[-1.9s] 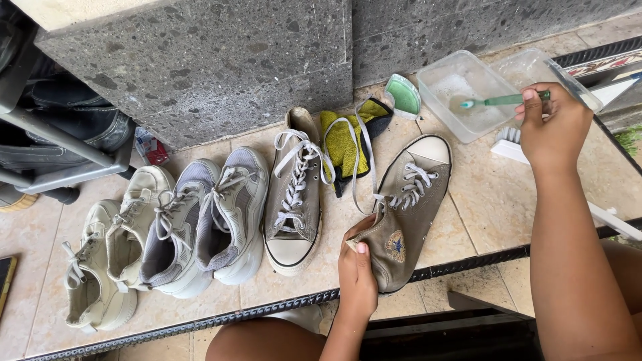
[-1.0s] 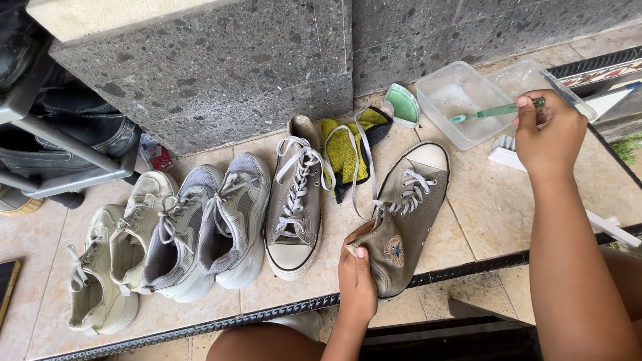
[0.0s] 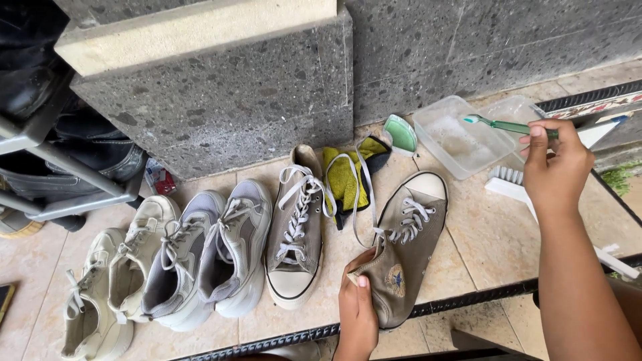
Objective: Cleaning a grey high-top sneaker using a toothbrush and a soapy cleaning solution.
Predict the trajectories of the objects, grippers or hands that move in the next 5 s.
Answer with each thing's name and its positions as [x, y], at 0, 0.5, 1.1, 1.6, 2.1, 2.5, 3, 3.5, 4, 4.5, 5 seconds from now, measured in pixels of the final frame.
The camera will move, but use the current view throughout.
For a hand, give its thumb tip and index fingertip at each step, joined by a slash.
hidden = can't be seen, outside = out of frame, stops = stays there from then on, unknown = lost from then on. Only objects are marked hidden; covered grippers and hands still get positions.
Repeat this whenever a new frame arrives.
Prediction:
green toothbrush: [511, 126] [495, 145] [495, 145] [507, 142] [492, 151] [486, 150] [510, 145] [508, 140] [497, 142] [541, 131] [532, 138]
right hand: [538, 124]/[534, 127] [514, 151]/[511, 142] [524, 149]/[516, 141] [537, 146]/[530, 139] [511, 160]/[514, 149] [510, 156]/[508, 149] [545, 135]/[535, 139] [541, 136]/[533, 138] [532, 137]/[523, 137] [586, 143]/[581, 144] [577, 145]/[569, 143]

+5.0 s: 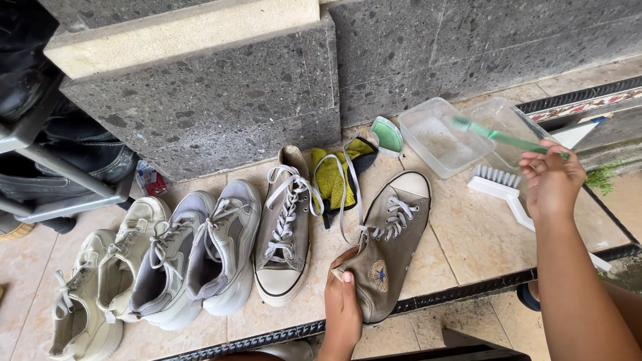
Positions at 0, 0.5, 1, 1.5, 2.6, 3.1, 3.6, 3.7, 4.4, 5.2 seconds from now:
green toothbrush: [510, 139] [507, 138] [493, 137] [450, 143] [463, 147] [510, 145] [522, 135] [517, 137] [496, 141] [473, 147]
grey high-top sneaker with smiley patch: [386, 247] [385, 247] [386, 245] [389, 245] [410, 265] [420, 269] [442, 301] [426, 282] [388, 267] [397, 274]
left hand: [342, 271]/[359, 250] [351, 273]/[360, 248] [377, 281]/[371, 262] [395, 295]/[389, 267] [406, 299]/[423, 289] [441, 276]/[440, 257] [443, 256]/[428, 243] [415, 239]/[408, 233] [352, 214]/[353, 202] [399, 216]/[405, 210]
right hand: [550, 146]/[543, 144] [556, 149]/[547, 144] [552, 141]/[533, 138] [493, 150]/[487, 145] [481, 150]/[483, 147] [551, 145]/[541, 145] [568, 136]/[558, 136] [563, 136]/[552, 138] [529, 141]/[523, 143] [502, 141]/[496, 144]

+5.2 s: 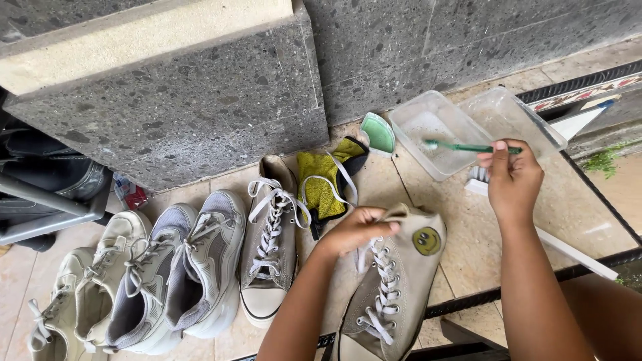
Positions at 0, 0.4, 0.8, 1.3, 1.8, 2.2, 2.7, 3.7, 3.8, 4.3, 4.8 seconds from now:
green toothbrush: [472, 147] [478, 144] [476, 152] [480, 150] [516, 140] [514, 152] [478, 146] [469, 210] [459, 203] [462, 211] [471, 216]
left hand: [394, 224]/[401, 216] [397, 225]/[384, 220] [391, 223]/[388, 225] [390, 220]/[402, 211] [388, 220]/[402, 213] [387, 218]/[400, 210] [387, 215]/[398, 200] [377, 232]/[401, 201] stops
right hand: [504, 142]/[498, 144] [504, 143]/[500, 142] [504, 146]/[498, 145] [512, 145]/[507, 142] [557, 151]/[549, 150] [586, 148]/[556, 155] [511, 154]/[492, 148] [496, 191]/[480, 180] [467, 203]/[466, 191] [449, 208]/[462, 211] [484, 200]/[460, 214]

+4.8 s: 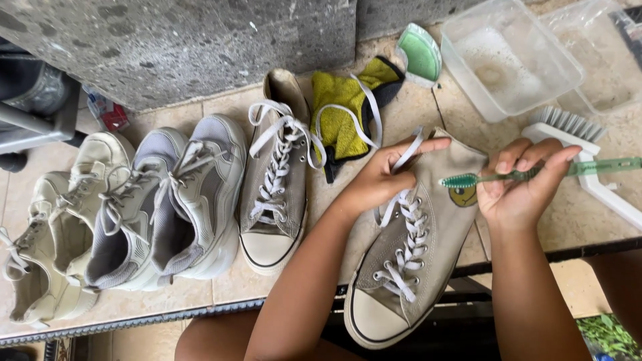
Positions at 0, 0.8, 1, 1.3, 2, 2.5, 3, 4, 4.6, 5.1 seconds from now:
green toothbrush: [542, 172] [531, 176] [532, 175] [530, 175] [530, 173] [531, 173] [545, 172] [534, 184] stops
right hand: [570, 152]/[524, 168] [530, 144]/[513, 169] [527, 144]/[513, 168] [519, 144]/[514, 169] [516, 144]/[510, 169] [518, 144]/[513, 168] [569, 142]/[538, 156] [537, 158]/[526, 165] [533, 152]/[529, 163] [551, 153]/[529, 169]

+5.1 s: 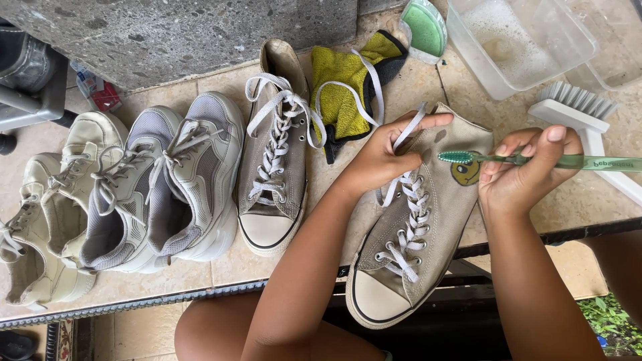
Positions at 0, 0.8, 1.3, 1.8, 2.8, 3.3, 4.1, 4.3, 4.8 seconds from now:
green toothbrush: [543, 161] [535, 159] [536, 160] [540, 162] [547, 160] [560, 155] [550, 164] [547, 164] [554, 162]
right hand: [560, 127]/[535, 145] [534, 127]/[521, 149] [540, 126]/[526, 145] [556, 126]/[537, 145] [580, 129]/[543, 145] [597, 126]/[550, 144] [592, 144]/[549, 148] [588, 141]/[546, 150] [602, 139]/[559, 147]

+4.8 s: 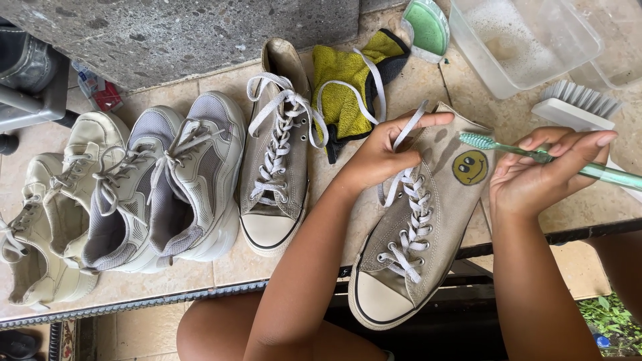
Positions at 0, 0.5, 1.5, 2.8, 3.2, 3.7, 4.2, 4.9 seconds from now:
green toothbrush: [559, 160] [608, 15] hidden [489, 148] [487, 148] [493, 145] [490, 147] [498, 148]
left hand: [417, 158]/[450, 120] [414, 158]/[450, 119] [415, 159]/[452, 121] [397, 153]/[430, 113] stops
right hand: [608, 137]/[563, 146] outside unknown

